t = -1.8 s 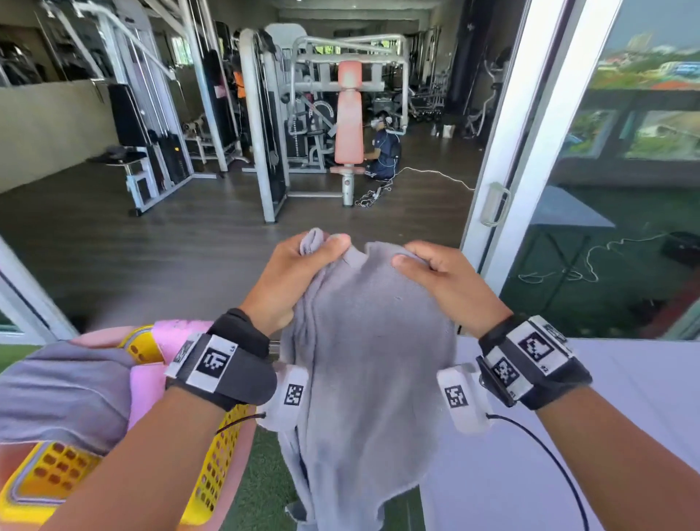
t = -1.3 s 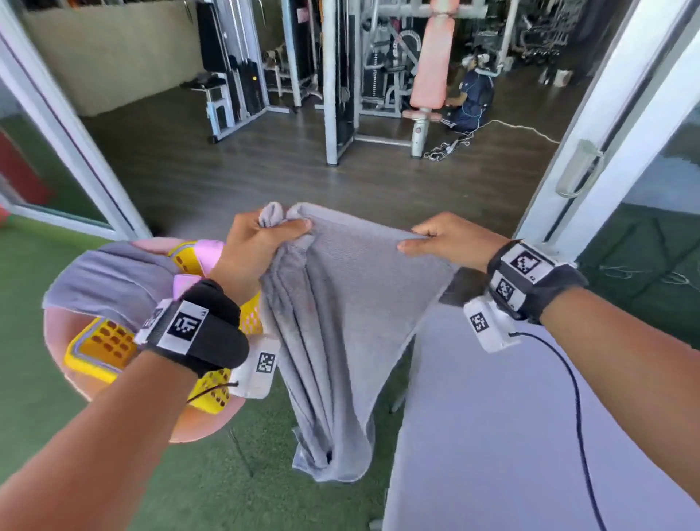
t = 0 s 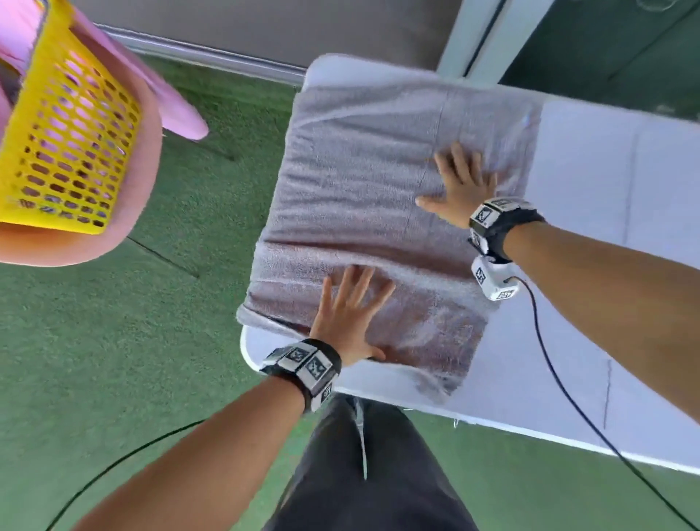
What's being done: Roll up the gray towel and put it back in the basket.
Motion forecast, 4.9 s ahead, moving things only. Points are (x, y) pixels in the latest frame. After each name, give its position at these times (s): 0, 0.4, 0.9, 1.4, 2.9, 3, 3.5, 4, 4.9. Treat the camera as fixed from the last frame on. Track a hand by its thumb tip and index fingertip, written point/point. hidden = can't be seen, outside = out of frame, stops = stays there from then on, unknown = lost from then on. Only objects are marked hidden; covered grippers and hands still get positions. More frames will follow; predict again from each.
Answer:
large gray towel: (377, 219) (374, 214) (370, 218) (459, 244) (597, 272) (596, 285) (575, 279) (575, 279) (560, 285)
left hand: (388, 355)/(392, 280) (395, 358)/(395, 281) (419, 331)/(449, 280) (699, 391)/outside outside outside (676, 518)/(671, 504) (373, 377)/(381, 354) (358, 393)/(372, 387)
right hand: (416, 204)/(434, 156) (413, 207)/(435, 159) (441, 215)/(456, 166) outside outside outside outside (507, 418)/(502, 392) (512, 460)/(512, 452)

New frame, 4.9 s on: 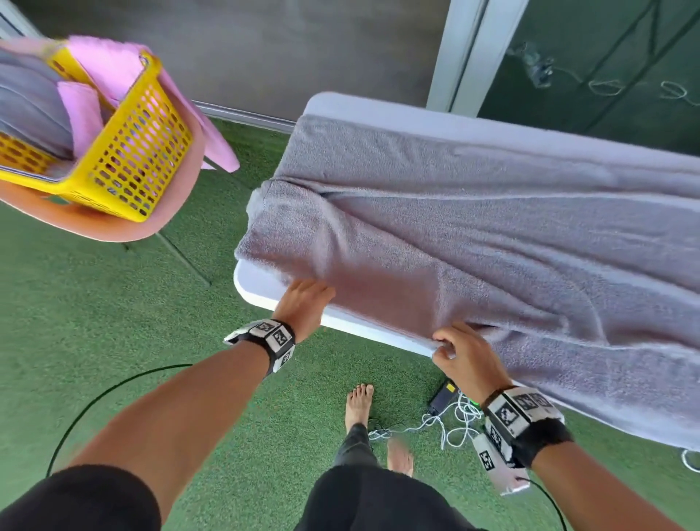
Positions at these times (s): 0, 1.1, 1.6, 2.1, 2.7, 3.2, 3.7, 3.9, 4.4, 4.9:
large gray towel: (503, 263) (514, 269) (485, 264) (485, 264) (485, 264) (485, 264) (485, 264) (485, 264) (484, 279) (487, 251)
left hand: (317, 303)/(329, 300) (204, 315)/(224, 301) unknown
right hand: (434, 354)/(433, 346) (464, 400)/(457, 393) unknown

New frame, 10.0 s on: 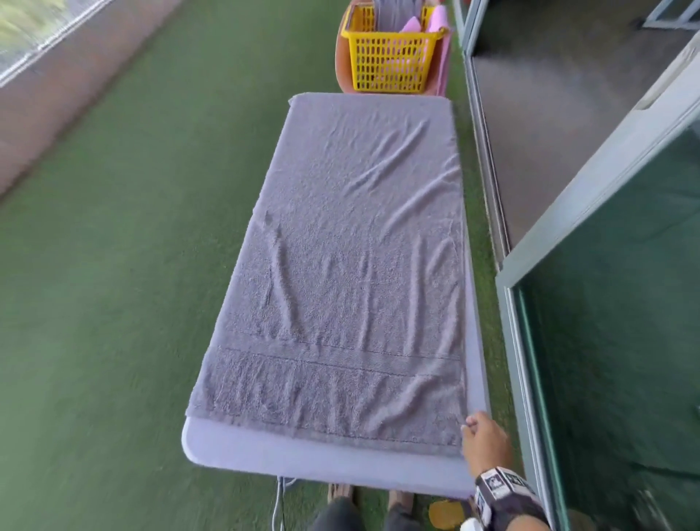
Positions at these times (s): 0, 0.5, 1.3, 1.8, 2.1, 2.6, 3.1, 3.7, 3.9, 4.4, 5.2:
large gray towel: (355, 252) (354, 256) (351, 263) (354, 266) (353, 261) (351, 267) (351, 268) (350, 272) stops

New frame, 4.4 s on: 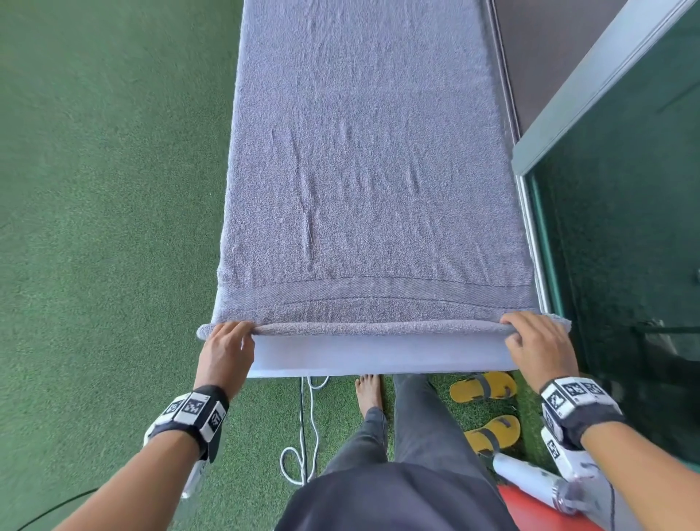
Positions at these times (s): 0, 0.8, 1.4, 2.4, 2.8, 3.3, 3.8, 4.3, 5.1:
large gray towel: (372, 159) (371, 157) (370, 159) (373, 151) (372, 144) (373, 144) (374, 145) (372, 132) (378, 201)
left hand: (247, 337)/(256, 332) (252, 346)/(263, 335) (261, 347)/(266, 325) (258, 320)/(266, 318) (258, 323)/(269, 305) (252, 311)/(262, 298) (277, 297)/(279, 301) (267, 308)/(272, 281) (282, 353)/(288, 363)
right hand: (520, 343)/(506, 326) (509, 342)/(500, 326) (505, 346)/(495, 325) (504, 315)/(498, 319) (504, 319)/(495, 301) (506, 300)/(500, 292) (494, 288)/(486, 286) (483, 298)/(480, 270) (504, 357)/(501, 357)

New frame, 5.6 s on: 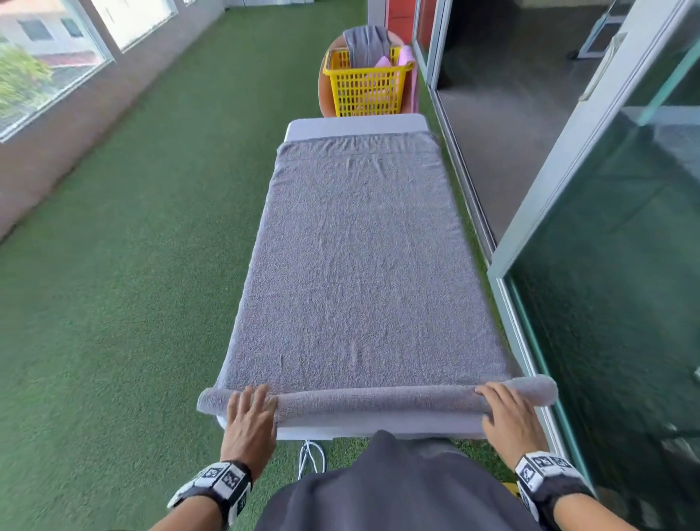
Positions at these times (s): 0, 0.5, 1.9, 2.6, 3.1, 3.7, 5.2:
large gray towel: (363, 274) (362, 276) (362, 276) (363, 281) (360, 286) (359, 288) (362, 305)
left hand: (267, 443)/(273, 415) (253, 400)/(269, 378) (259, 395)/(270, 383) (262, 435)/(274, 402) (276, 412)/(280, 399) (274, 376)/(278, 361) (269, 377)/(273, 362)
right hand: (487, 433)/(477, 402) (488, 398)/(471, 388) (480, 385)/(468, 366) (477, 414)/(465, 386) (472, 410)/(466, 401) (470, 378)/(460, 377) (464, 377)/(453, 357)

